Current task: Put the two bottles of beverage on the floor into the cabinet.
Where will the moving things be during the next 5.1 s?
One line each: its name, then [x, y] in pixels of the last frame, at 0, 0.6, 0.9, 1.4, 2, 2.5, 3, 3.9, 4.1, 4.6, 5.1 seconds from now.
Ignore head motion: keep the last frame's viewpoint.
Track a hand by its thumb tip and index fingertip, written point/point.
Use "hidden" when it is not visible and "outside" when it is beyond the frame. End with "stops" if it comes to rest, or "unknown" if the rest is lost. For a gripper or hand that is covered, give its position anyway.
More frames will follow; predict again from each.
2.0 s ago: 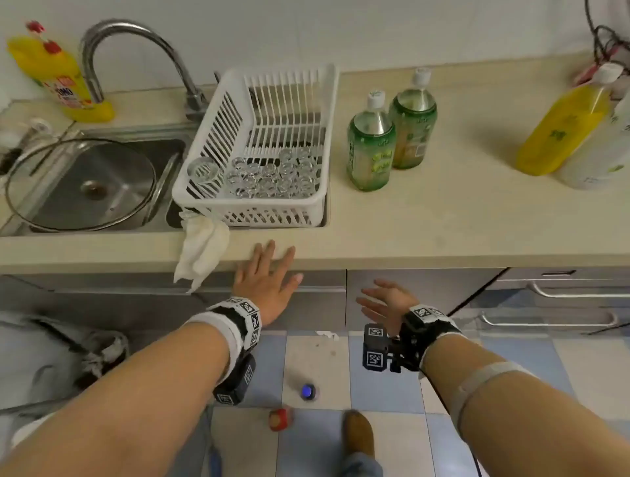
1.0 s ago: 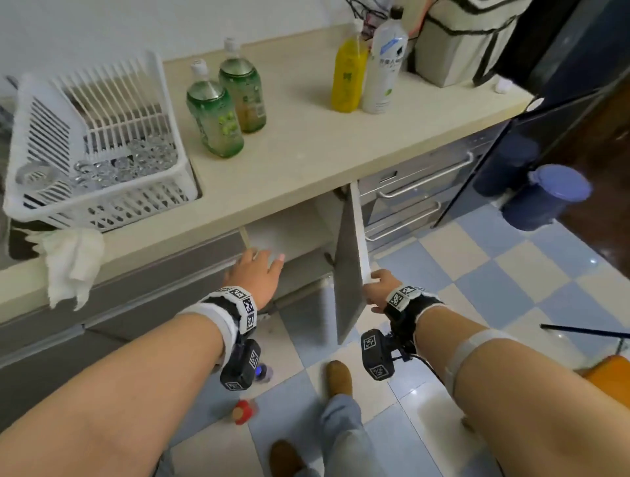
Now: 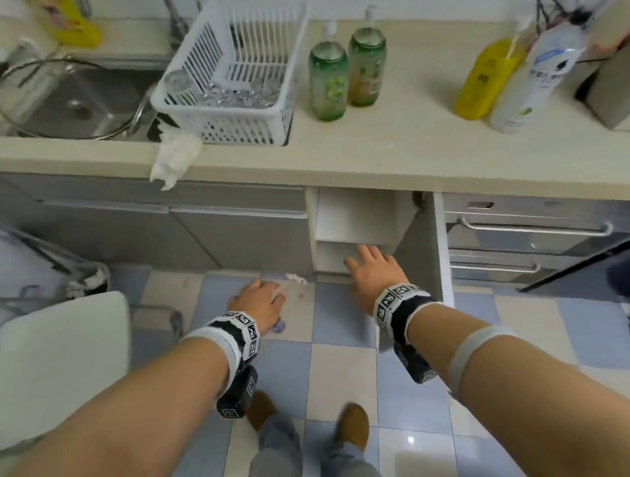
gray cabinet door: [427, 258] [427, 258] [427, 258] [427, 258] [427, 258] [433, 266] [450, 263] [438, 241] stops
red bottle with gold cap: [244, 342] [244, 342] [244, 342] [243, 346] [279, 277] [346, 268] [368, 271] [347, 222] [351, 210] [368, 192] [364, 198]
Pepsi bottle with blue cap: [279, 326] [279, 326] [279, 326] [275, 321] [334, 291] [390, 293] [423, 295] [373, 222] [373, 211] [391, 194] [382, 201]
left hand: [280, 294]/[277, 288] [218, 369]/[207, 354] [244, 361]/[225, 337] [249, 353]/[240, 343] [288, 294]/[280, 274] [352, 288]/[345, 264] [369, 291]/[364, 267] [354, 229]/[344, 215] [359, 214]/[348, 203] [377, 194]/[367, 180] [358, 225]/[355, 217]
right hand: [359, 288]/[350, 260] [272, 335]/[276, 319] [271, 338]/[279, 314] [267, 329]/[271, 316] [314, 295]/[339, 281] [376, 295]/[399, 292] [412, 304]/[433, 291] [367, 226]/[379, 215] [363, 211]/[377, 203] [381, 200]/[396, 199] [376, 228]/[373, 224]

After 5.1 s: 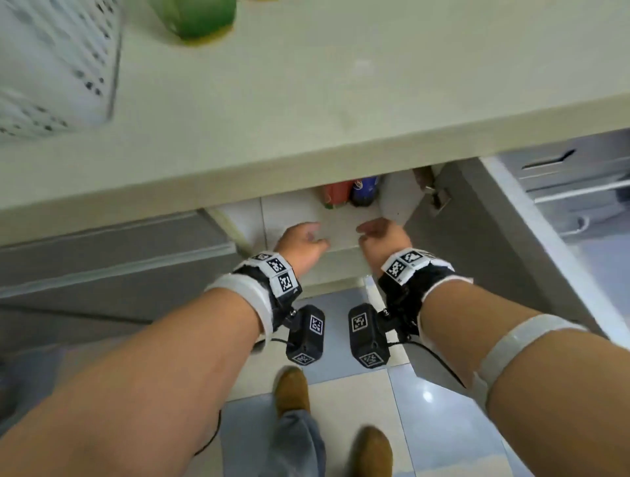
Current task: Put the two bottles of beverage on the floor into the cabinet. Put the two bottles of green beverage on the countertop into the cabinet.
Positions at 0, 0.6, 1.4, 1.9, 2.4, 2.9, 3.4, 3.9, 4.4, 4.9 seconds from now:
green bottle with lime label: [195, 18] [195, 18] outside [237, 60] [270, 344] [272, 294] [287, 224] [276, 211] [266, 194] [258, 203]
green bottle of amber tea: outside outside outside [389, 83] [384, 352] [354, 292] [332, 221] [314, 208] [300, 192] [282, 199]
left hand: [331, 239]/[321, 223] outside outside [336, 116]/outside [339, 445]/[228, 285] [299, 334]/[258, 260] [310, 249]/[279, 220] [292, 226]/[267, 228] [288, 223]/[266, 211] [298, 259]/[308, 251]
right hand: [363, 236]/[355, 230] outside outside [389, 51]/outside [362, 430]/[415, 316] [321, 307]/[375, 263] [319, 238]/[344, 208] [307, 226]/[334, 198] [297, 213]/[311, 201] [331, 251]/[320, 253]

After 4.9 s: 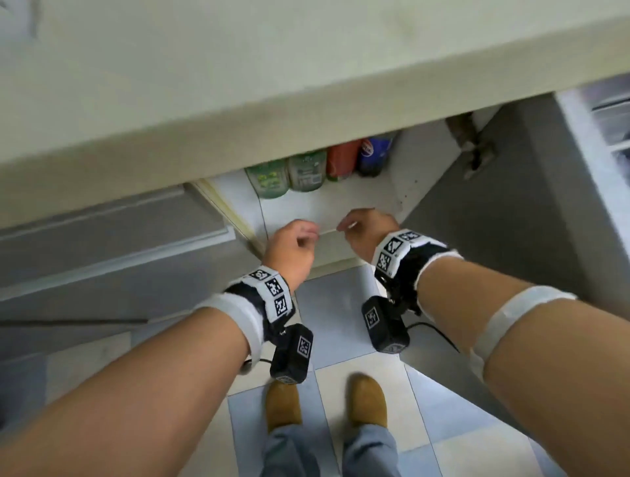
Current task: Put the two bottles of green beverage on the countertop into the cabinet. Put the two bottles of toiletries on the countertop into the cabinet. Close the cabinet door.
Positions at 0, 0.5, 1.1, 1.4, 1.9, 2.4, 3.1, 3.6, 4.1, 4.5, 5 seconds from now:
gray cabinet door: [522, 231] [522, 231] [522, 231] [522, 231] [522, 231] [522, 231] [522, 231] [522, 231] [522, 231] [480, 312] [436, 336]
yellow bottle with white cap: outside outside outside outside hidden hidden [304, 221] [292, 197] [283, 213] stops
white bottle with black cap: outside outside outside outside hidden hidden [373, 209] [334, 192] [328, 210] stops

